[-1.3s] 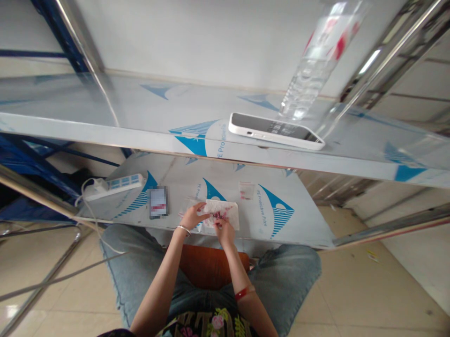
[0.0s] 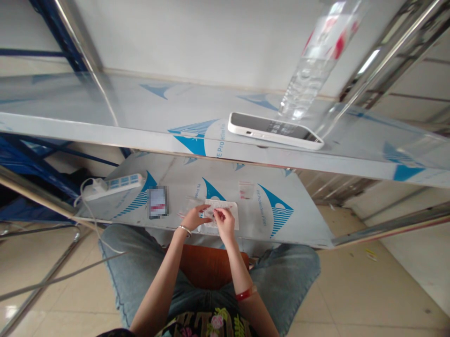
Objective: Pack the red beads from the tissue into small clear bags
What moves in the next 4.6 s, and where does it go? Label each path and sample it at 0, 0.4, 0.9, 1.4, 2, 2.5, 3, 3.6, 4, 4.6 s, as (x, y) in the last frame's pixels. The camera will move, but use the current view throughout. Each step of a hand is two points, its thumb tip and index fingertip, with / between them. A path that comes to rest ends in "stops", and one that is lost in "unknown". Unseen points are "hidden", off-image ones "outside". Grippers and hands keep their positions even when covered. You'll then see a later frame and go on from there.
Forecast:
small clear plastic bag: (209, 212) (208, 212) (207, 210) (207, 208) (207, 210) (207, 211) (206, 208) (203, 204) stops
left hand: (211, 221)/(212, 206) (209, 219)/(210, 206) (209, 216)/(207, 204) (210, 213)/(208, 205) (209, 215)/(208, 205) (210, 218)/(209, 207) (209, 215)/(209, 202) (205, 209)/(207, 198) stops
right hand: (215, 211)/(215, 211) (216, 212)/(214, 211) (217, 224)/(215, 221) (217, 223)/(215, 222) (217, 224)/(215, 222) (217, 224)/(215, 222) (217, 224)/(215, 222) (217, 224)/(215, 222) (217, 224)/(215, 222) (214, 216)/(212, 214)

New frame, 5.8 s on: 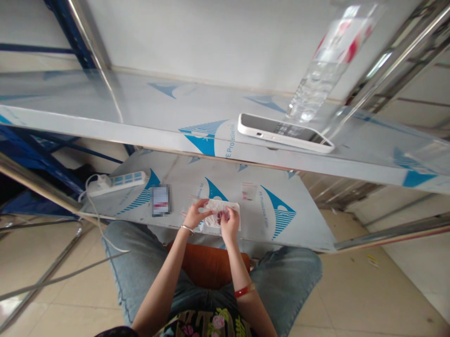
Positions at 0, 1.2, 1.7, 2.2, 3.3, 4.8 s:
small clear plastic bag: (209, 207) (211, 210) (210, 210) (214, 213) (215, 213) (216, 216)
left hand: (214, 212)/(211, 201) (217, 214)/(214, 203) (215, 210)/(210, 203) (212, 207)/(209, 208) (212, 206)/(210, 207) (218, 210)/(219, 212)
right hand: (224, 213)/(224, 208) (219, 209)/(219, 207) (213, 214)/(215, 206) (221, 209)/(221, 208) stops

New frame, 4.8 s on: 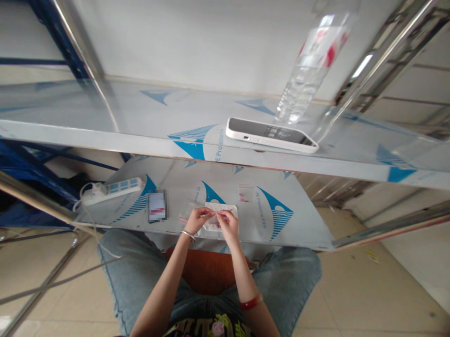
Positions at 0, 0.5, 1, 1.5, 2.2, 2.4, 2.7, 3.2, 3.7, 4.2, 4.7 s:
right hand: (218, 213)/(217, 213) (217, 213)/(217, 213) (218, 213)/(217, 214) (219, 213)/(218, 213) (216, 213)/(216, 219) (216, 213)/(216, 219) (217, 212)/(216, 217) (218, 211)/(219, 220) (218, 211)/(220, 222) (218, 212)/(220, 222) (219, 211)/(221, 215)

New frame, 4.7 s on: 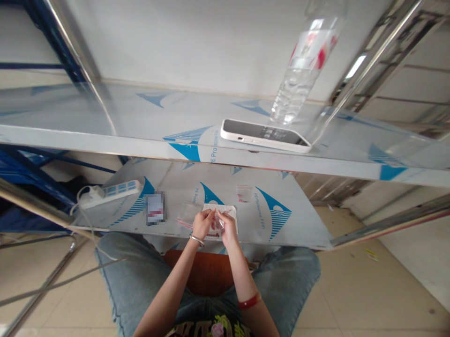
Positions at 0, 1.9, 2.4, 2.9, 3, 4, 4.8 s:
small clear plastic bag: (216, 221) (244, 196) stops
small clear plastic bag: hidden hidden (188, 217) (191, 216) (194, 215) (202, 219) (205, 217)
left hand: (215, 209)/(214, 222) (187, 222)/(181, 212) (186, 222)/(183, 215) (190, 214)/(190, 216) (194, 209)/(194, 212) (188, 210)/(188, 211) (205, 212)/(207, 209)
right hand: (217, 211)/(219, 216) (244, 200)/(249, 192) (215, 210)/(216, 203) (195, 223)/(194, 215) (195, 220)/(195, 213) (208, 212)/(206, 211) (210, 209)/(206, 211)

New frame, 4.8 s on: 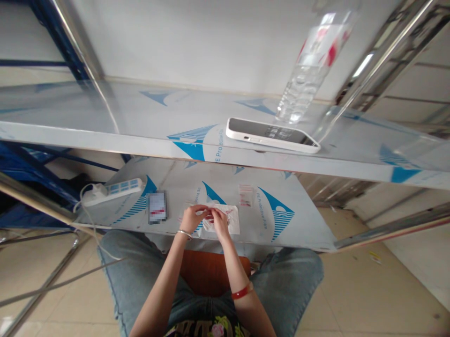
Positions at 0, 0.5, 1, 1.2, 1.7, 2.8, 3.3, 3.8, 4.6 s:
small clear plastic bag: (207, 216) (208, 215) (208, 216) (208, 216) (209, 215) (208, 205) (213, 212) (211, 216) (209, 217)
left hand: (207, 211)/(209, 209) (206, 210)/(210, 212) (208, 210)/(210, 212) (208, 211)/(210, 213) (206, 210)/(208, 211) (209, 210)/(211, 210) (211, 212)/(215, 211) (206, 225)/(214, 207) (215, 223)/(211, 213)
right hand: (212, 209)/(208, 210) (211, 208)/(208, 214) (212, 210)/(209, 213) (212, 211)/(209, 214) (211, 211)/(209, 214) (217, 211)/(216, 211) (214, 213)/(216, 204) (208, 221)/(209, 210) (232, 214)/(230, 211)

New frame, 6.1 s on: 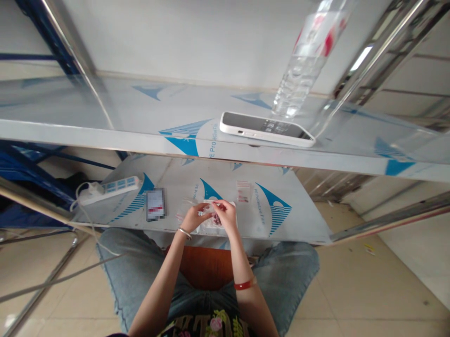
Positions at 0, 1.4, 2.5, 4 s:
right hand: (213, 203)/(213, 203) (219, 210)/(218, 211) (216, 225)/(214, 225) unknown

